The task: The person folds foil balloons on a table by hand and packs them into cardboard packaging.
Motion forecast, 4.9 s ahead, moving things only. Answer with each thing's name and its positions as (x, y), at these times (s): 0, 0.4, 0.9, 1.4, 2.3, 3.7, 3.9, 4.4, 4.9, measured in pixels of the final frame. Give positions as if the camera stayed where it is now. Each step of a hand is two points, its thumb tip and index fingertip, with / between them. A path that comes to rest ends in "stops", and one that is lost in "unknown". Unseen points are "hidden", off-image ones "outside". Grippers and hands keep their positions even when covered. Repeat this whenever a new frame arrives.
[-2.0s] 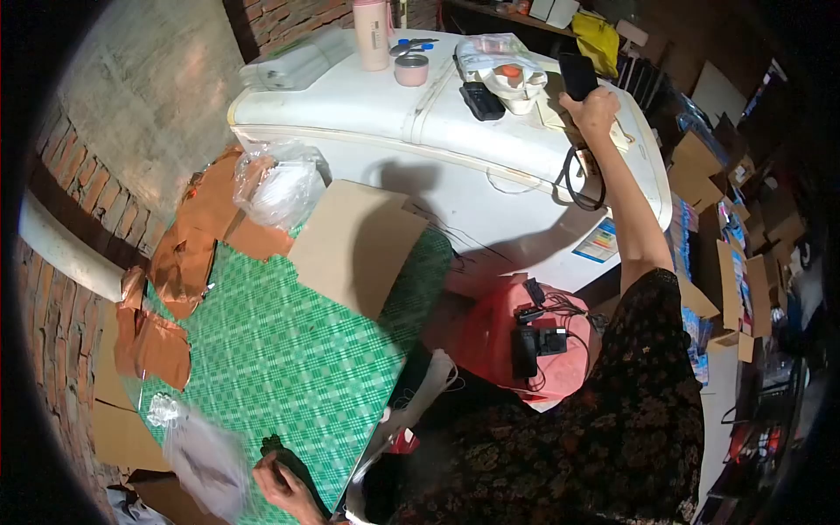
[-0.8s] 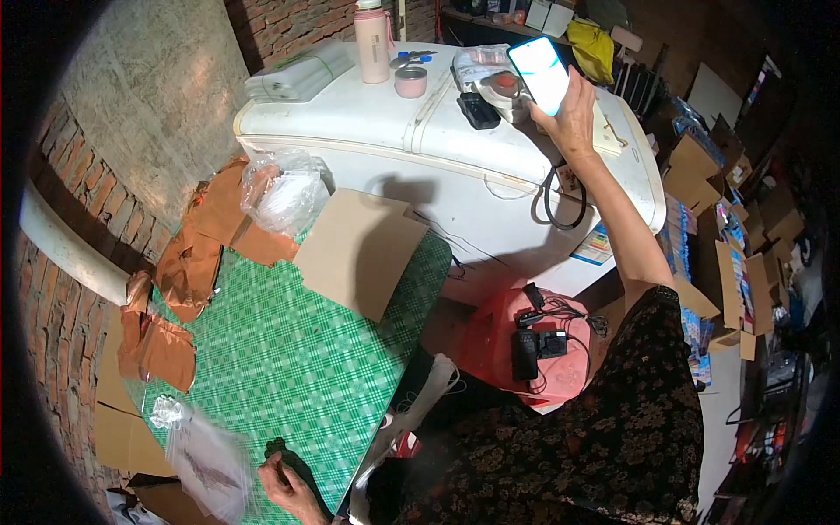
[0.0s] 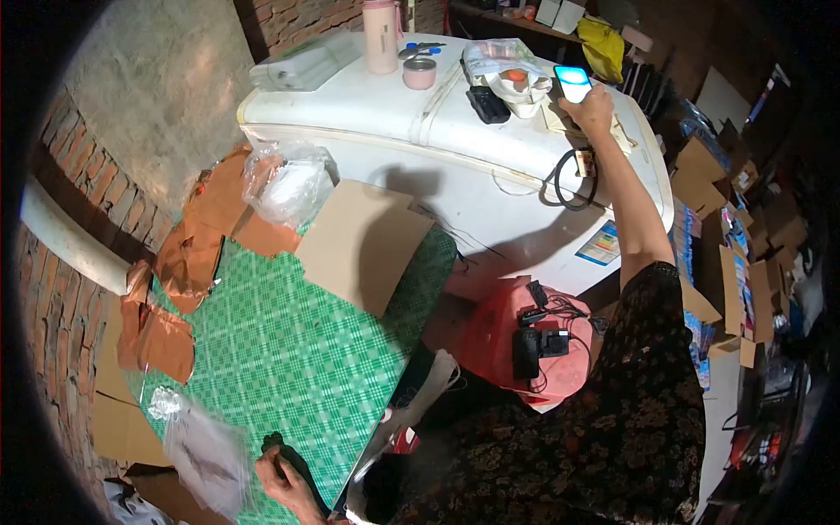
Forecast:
black smartphone: (574, 85) (561, 82) (571, 109) stops
copper A-shaped foil balloon: (205, 226) (205, 226) (205, 226) (205, 226) (202, 225) (170, 231) (102, 268) (86, 381) (102, 374)
left hand: (279, 458)/(276, 452) (277, 459)/(273, 450) (274, 457)/(268, 449) (227, 446)/(223, 436) (188, 287)/(181, 281) (97, 286)/(96, 279) (51, 322)/(49, 317) unknown
right hand: (559, 103)/(592, 92) (561, 86)/(584, 76) (263, 260)/(257, 254) (209, 287)/(208, 278) (192, 275)/(196, 271) (185, 294)/(183, 262) (186, 295)/(183, 263) (174, 266)/(175, 254) (119, 377)/(114, 330)

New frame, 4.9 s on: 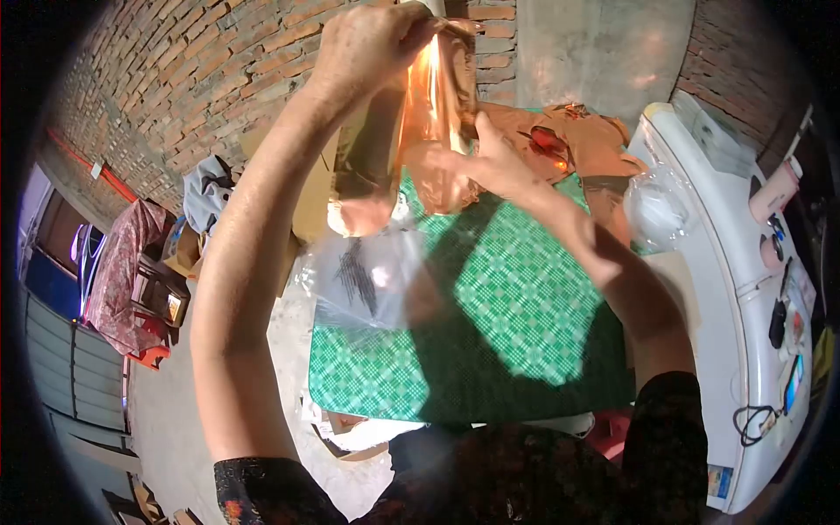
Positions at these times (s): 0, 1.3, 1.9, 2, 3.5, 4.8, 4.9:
copper A-shaped foil balloon: (407, 125) (496, 313) (494, 297) stops
left hand: (432, 30)/(421, 20) (486, 397)/(484, 348) (462, 297)/(456, 256) (446, 257)/(440, 224) (429, 167)/(430, 171) (437, 188)/(434, 187) (436, 187)/(434, 186)
right hand: (436, 153)/(460, 118) (586, 289)/(576, 276) (462, 206)/(459, 199) (463, 201)/(464, 200) (460, 202)/(463, 192) (448, 171)/(454, 173) (446, 173)/(451, 174)

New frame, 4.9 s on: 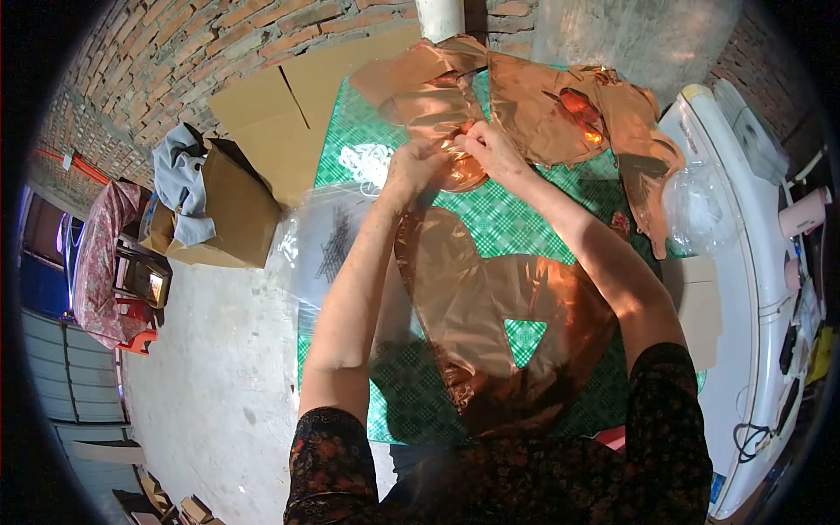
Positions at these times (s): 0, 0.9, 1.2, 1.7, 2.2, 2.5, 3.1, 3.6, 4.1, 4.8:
copper foil letter balloon: (430, 112) (434, 98) (444, 74) (372, 5) (340, 17) (479, 74) (715, 430) (694, 415) (553, 440) (540, 391)
left hand: (444, 155)/(441, 152) (447, 130)/(447, 120) (446, 98)/(443, 91) outside unknown
right hand: (459, 139)/(465, 139) (457, 179)/(459, 169) (439, 155)/(450, 145) (435, 146)/(426, 118) (439, 93)/(442, 86) (528, 138)/(491, 180) (597, 289)/(501, 300) (612, 243)/(576, 232) (585, 210)/(589, 207) (548, 228)/(544, 206)

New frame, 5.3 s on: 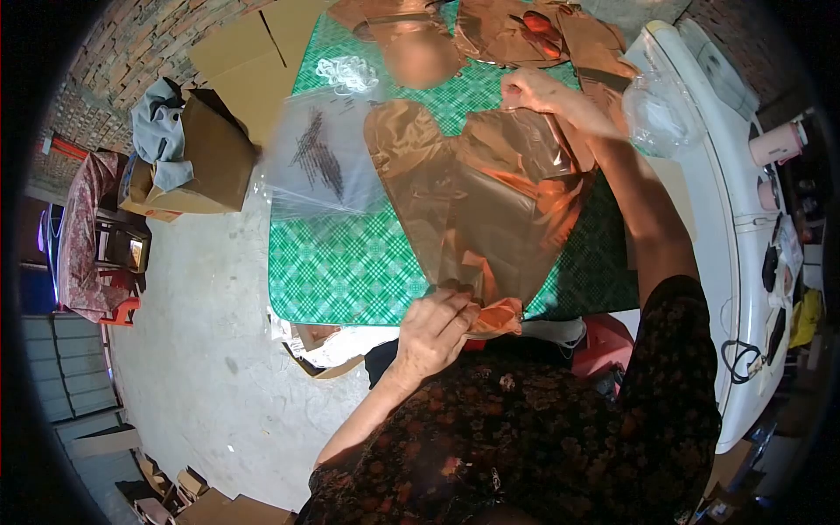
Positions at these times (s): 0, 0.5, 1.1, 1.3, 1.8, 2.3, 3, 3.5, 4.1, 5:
left hand: (468, 327)/(474, 308) (468, 325)/(477, 302) (474, 328)/(477, 301) (474, 330)/(478, 300) (483, 340)/(473, 286) (482, 331)/(473, 282) (477, 312)/(465, 260) (445, 254)/(448, 223) (450, 214)/(453, 185) (451, 214)/(456, 186)
right hand: (502, 105)/(509, 97) (493, 99)/(496, 85) (477, 153)/(484, 120) (478, 149)/(487, 119) (479, 146)/(489, 119) (481, 142)/(493, 114) (474, 149)/(478, 117) (470, 156)/(473, 120) (475, 155)/(483, 120) (480, 137)/(480, 113)

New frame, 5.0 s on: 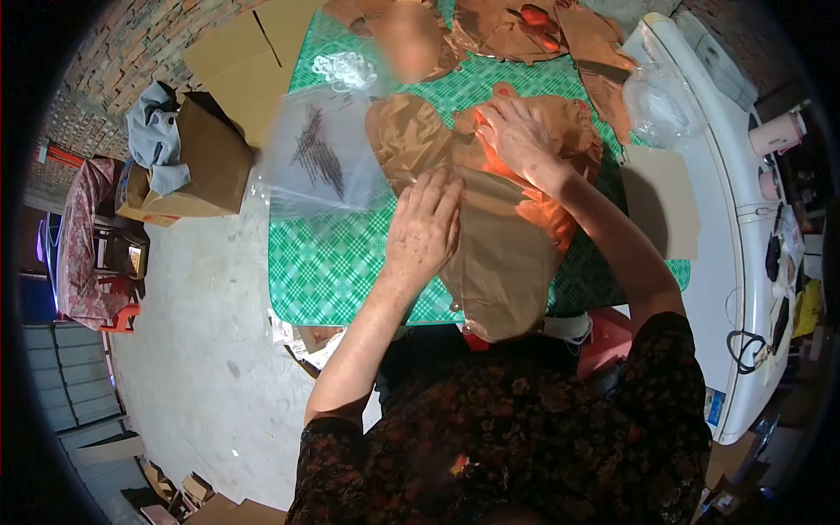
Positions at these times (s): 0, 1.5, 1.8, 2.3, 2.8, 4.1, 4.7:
right hand: (481, 131)/(481, 106) (456, 115)/(462, 113) (454, 109)/(463, 110) (464, 112)/(465, 107) (511, 206)/(506, 170) (502, 270)/(503, 218) (481, 332)/(471, 322)

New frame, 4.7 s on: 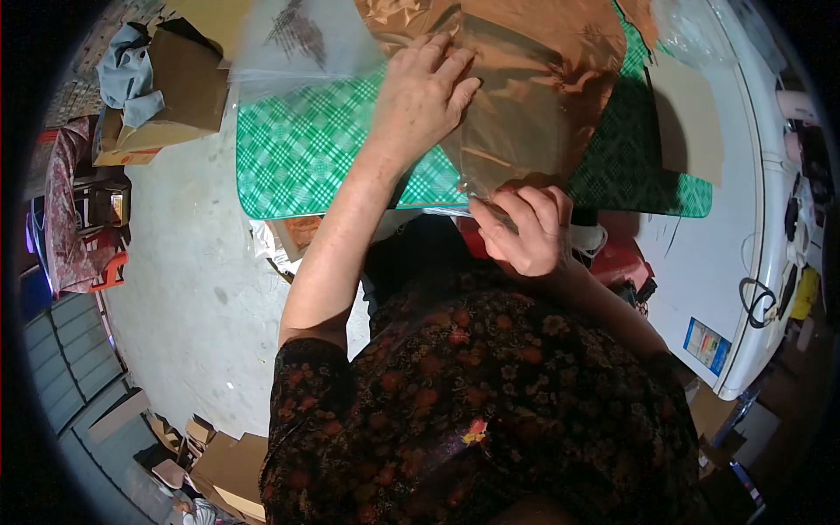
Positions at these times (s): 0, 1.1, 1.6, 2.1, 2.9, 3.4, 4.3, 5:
copper foil letter balloon: (525, 84) (528, 78) (538, 67) (557, 66) (541, 44) (534, 75) (541, 63) (536, 76)
left hand: (475, 81)/(473, 49) (482, 95)/(476, 50) (485, 96)/(477, 47) (551, 52)/(550, 8) (540, 52)/(528, 8) (544, 51)/(524, 6) (545, 50)/(535, 9) (543, 51)/(521, 12)
right hand: (490, 220)/(480, 204) (473, 209)/(465, 192) (469, 214)/(459, 188) (472, 205)/(468, 181) (539, 82)/(542, 40) outside outside (565, 10)/outside

